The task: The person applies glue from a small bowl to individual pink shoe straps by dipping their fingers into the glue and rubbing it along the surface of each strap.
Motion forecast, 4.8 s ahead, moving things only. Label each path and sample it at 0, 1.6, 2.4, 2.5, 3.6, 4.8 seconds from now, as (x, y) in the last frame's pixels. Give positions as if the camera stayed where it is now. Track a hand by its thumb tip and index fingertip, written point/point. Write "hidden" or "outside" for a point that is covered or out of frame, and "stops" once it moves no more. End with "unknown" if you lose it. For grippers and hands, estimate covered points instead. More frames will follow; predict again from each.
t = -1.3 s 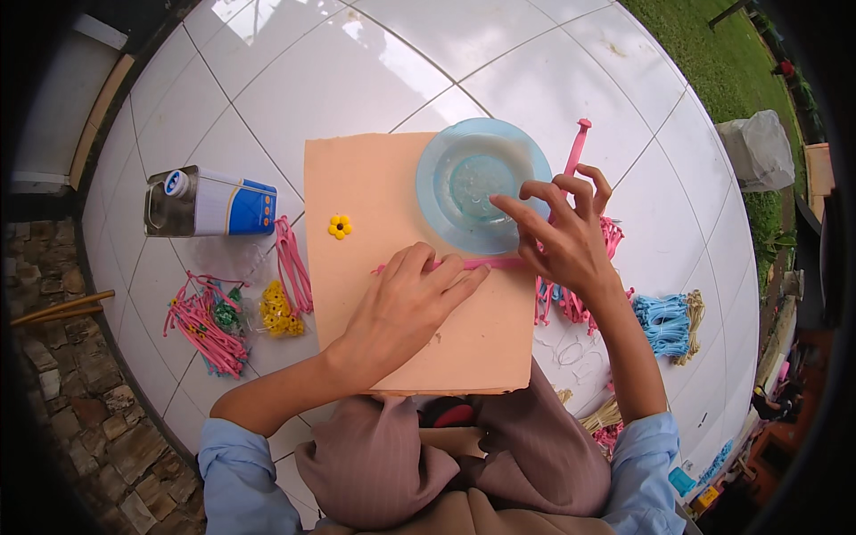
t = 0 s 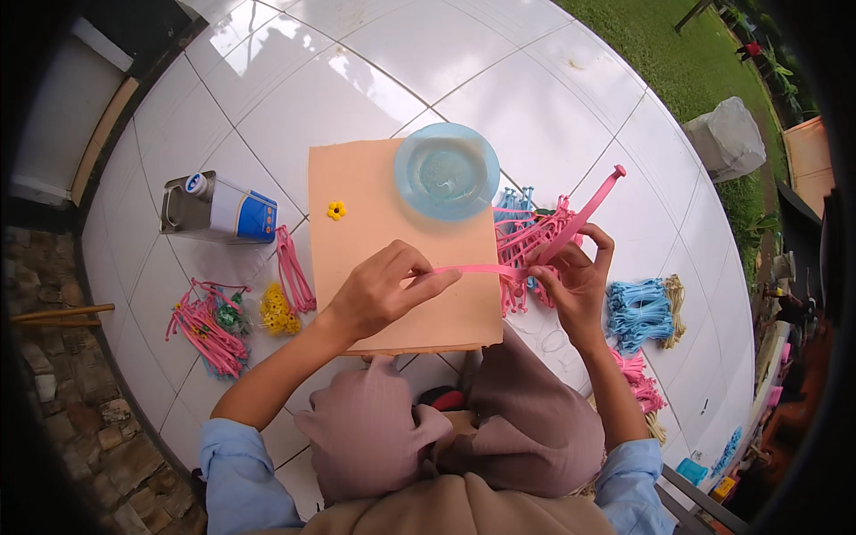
pink shoe strap: (515, 272) (715, 259) (497, 240) (496, 237) (483, 221) (464, 225)
left hand: (416, 280)/(453, 268) (542, 447)/(547, 336) (432, 250)/(441, 237) (427, 251)/(438, 238) (421, 251)/(436, 227) (421, 248)/(434, 225)
right hand: (531, 265)/(574, 215) (714, 271)/(643, 234) (517, 260)/(509, 205) (513, 257)/(509, 204) (503, 242)/(503, 212) (490, 253)/(471, 227)

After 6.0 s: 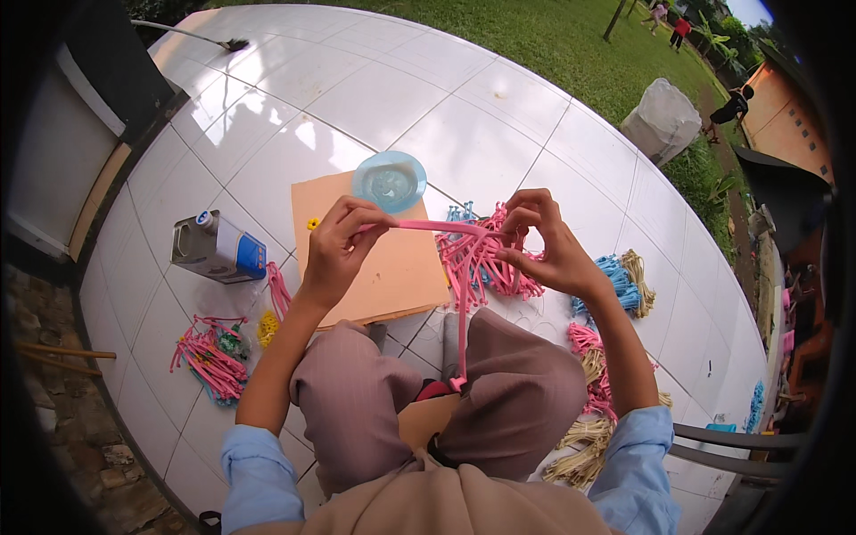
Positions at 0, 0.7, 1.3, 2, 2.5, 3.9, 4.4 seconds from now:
pink shoe strap: (475, 233) (204, 228) (279, 290) hidden hidden hidden hidden
pink shoe strap: hidden hidden hidden hidden hidden (545, 238) (508, 195)
left hand: (382, 230)/(389, 223) (232, 261)/(228, 172) (284, 300)/(275, 295) (467, 205)/(465, 195) (492, 273)/(496, 264) (549, 200)/(534, 198) (498, 159)/(500, 146)
right hand: (496, 253)/(508, 207) (151, 160)/(165, 97) (290, 302)/(298, 282) (504, 186)/(516, 153) (514, 279)/(519, 256) (544, 247)/(585, 172) (491, 225)/(473, 198)

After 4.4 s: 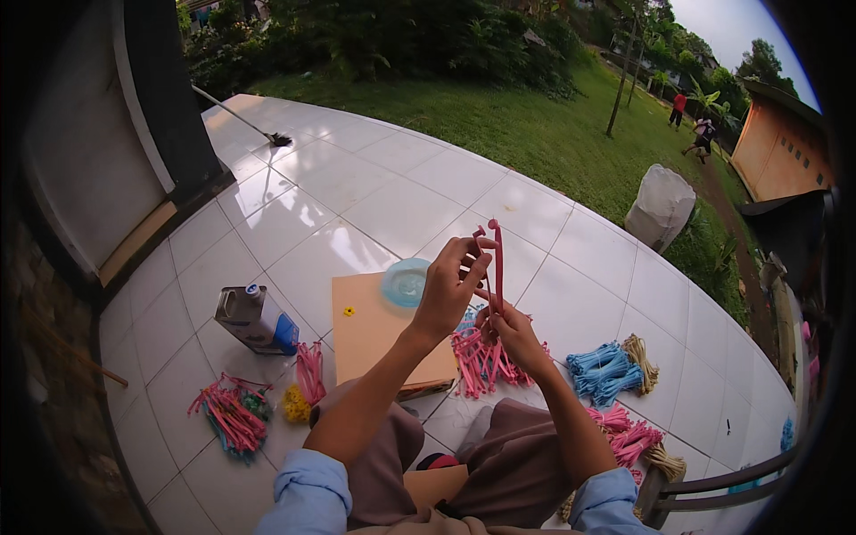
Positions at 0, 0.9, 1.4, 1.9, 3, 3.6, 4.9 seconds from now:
pink shoe strap: (499, 284) (466, 311) (444, 319) (443, 318) (435, 319) (434, 321) (424, 326)
left hand: (487, 256)/(490, 248) (399, 315)/(393, 311) (384, 339)/(398, 326) (376, 339)/(398, 329) (384, 339)/(405, 330) stops
right hand: (489, 309)/(476, 290) (487, 295)/(473, 279) (454, 307)/(451, 300) (447, 306)/(451, 287) (452, 312)/(434, 281) (452, 315)/(436, 288) (456, 321)/(437, 321)

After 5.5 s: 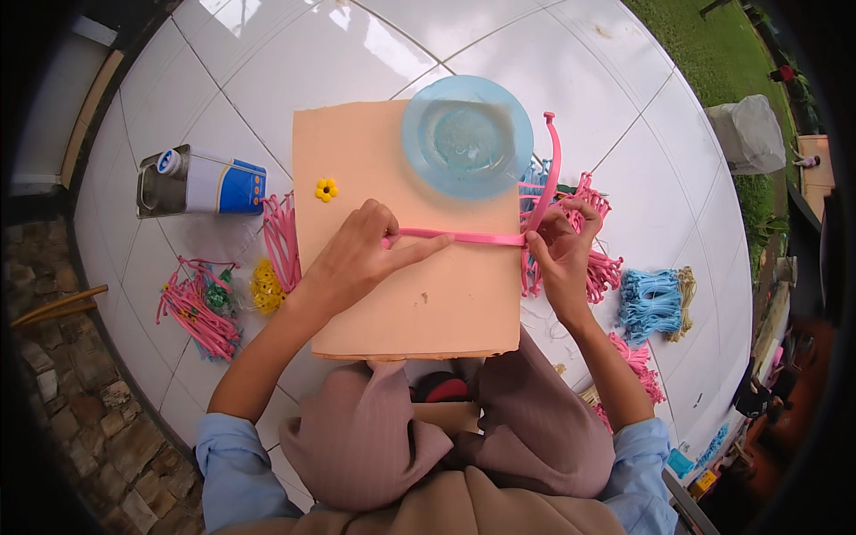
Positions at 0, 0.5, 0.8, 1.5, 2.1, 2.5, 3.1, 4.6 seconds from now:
pink shoe strap: (515, 241) (740, 309) (692, 415) (712, 445) (649, 439) (671, 433) (591, 305) (516, 206)
left hand: (401, 261)/(446, 241) (554, 390)/(620, 492) (699, 429)/(712, 472) (682, 472)/(675, 420) (720, 483)/(724, 387) unknown
right hand: (530, 236)/(564, 203) (796, 361)/(781, 188) (759, 328)/(762, 214) (687, 490)/(745, 380) (685, 391)/(708, 334) (660, 459)/(647, 373) (578, 335)/(563, 256) (509, 265)/(536, 206)

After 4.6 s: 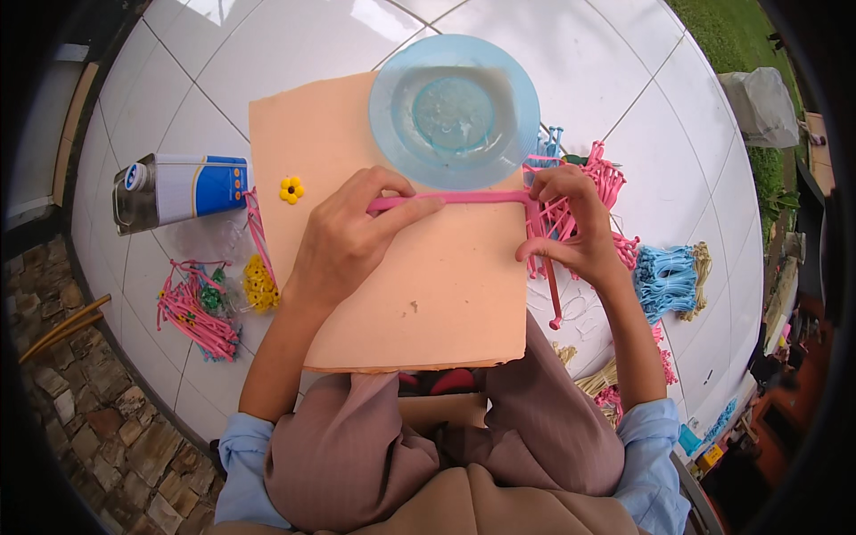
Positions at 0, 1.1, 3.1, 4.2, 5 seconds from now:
pink shoe strap: (519, 197) (504, 197) (563, 253) (261, 230) hidden
left hand: (407, 219)/(430, 203) (416, 235)/(447, 205) (451, 265)/(476, 253) (280, 248)/(263, 226) (700, 283)/(694, 243)
right hand: (512, 263)/(543, 195) (532, 211)/(507, 170) (561, 255)/(599, 213) (270, 228)/(265, 190) (728, 244)/(749, 214)

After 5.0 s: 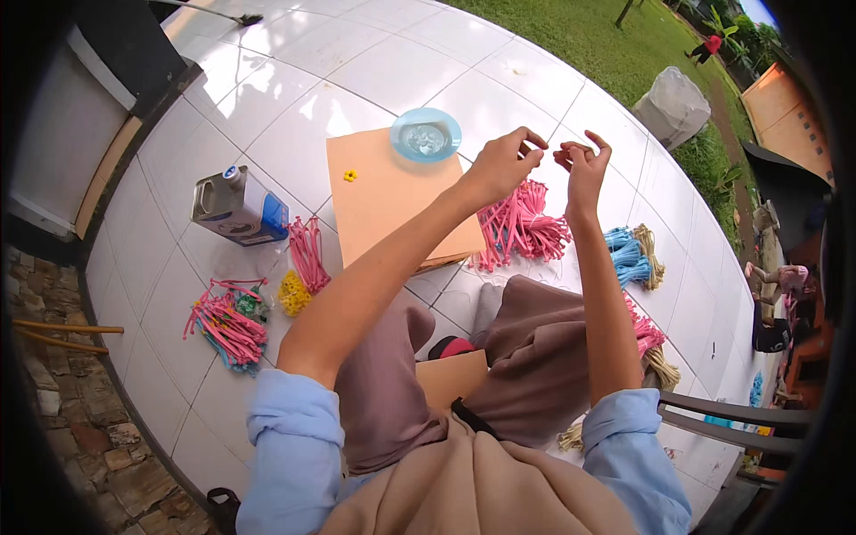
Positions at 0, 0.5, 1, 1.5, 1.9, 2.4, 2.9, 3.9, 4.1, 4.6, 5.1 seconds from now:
pink shoe strap: hidden hidden (563, 202) (613, 149) (573, 179) (555, 170) (579, 184) (471, 185) stops
left hand: (542, 154)/(542, 150) (501, 226)/(500, 215) (560, 202)/(555, 198) (583, 157)/(612, 131) (539, 181)/(527, 164) (559, 156)/(538, 190) (515, 101)/(522, 105) (400, 212)/(422, 198) (400, 210)/(424, 194) (397, 212)/(424, 194) (392, 210)/(425, 198)
right hand: (573, 149)/(585, 135) (507, 235)/(522, 220) (555, 208)/(584, 202) (634, 155)/(643, 119) (645, 180)/(660, 141) (602, 147)/(596, 120) (617, 151)/(596, 122) (475, 165)/(473, 144) (474, 170)/(480, 141) (472, 176)/(484, 134) (473, 175)/(487, 138)

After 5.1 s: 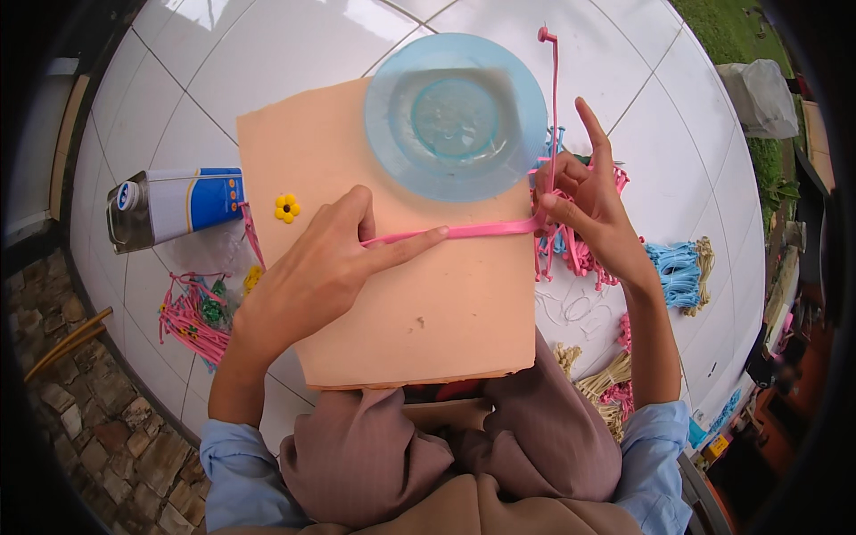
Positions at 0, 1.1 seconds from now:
pink shoe strap: (527, 225) (505, 225)
left hand: (371, 258)/(436, 236) (415, 269)/(464, 228)
right hand: (541, 198)/(577, 107) (538, 200)/(525, 207)

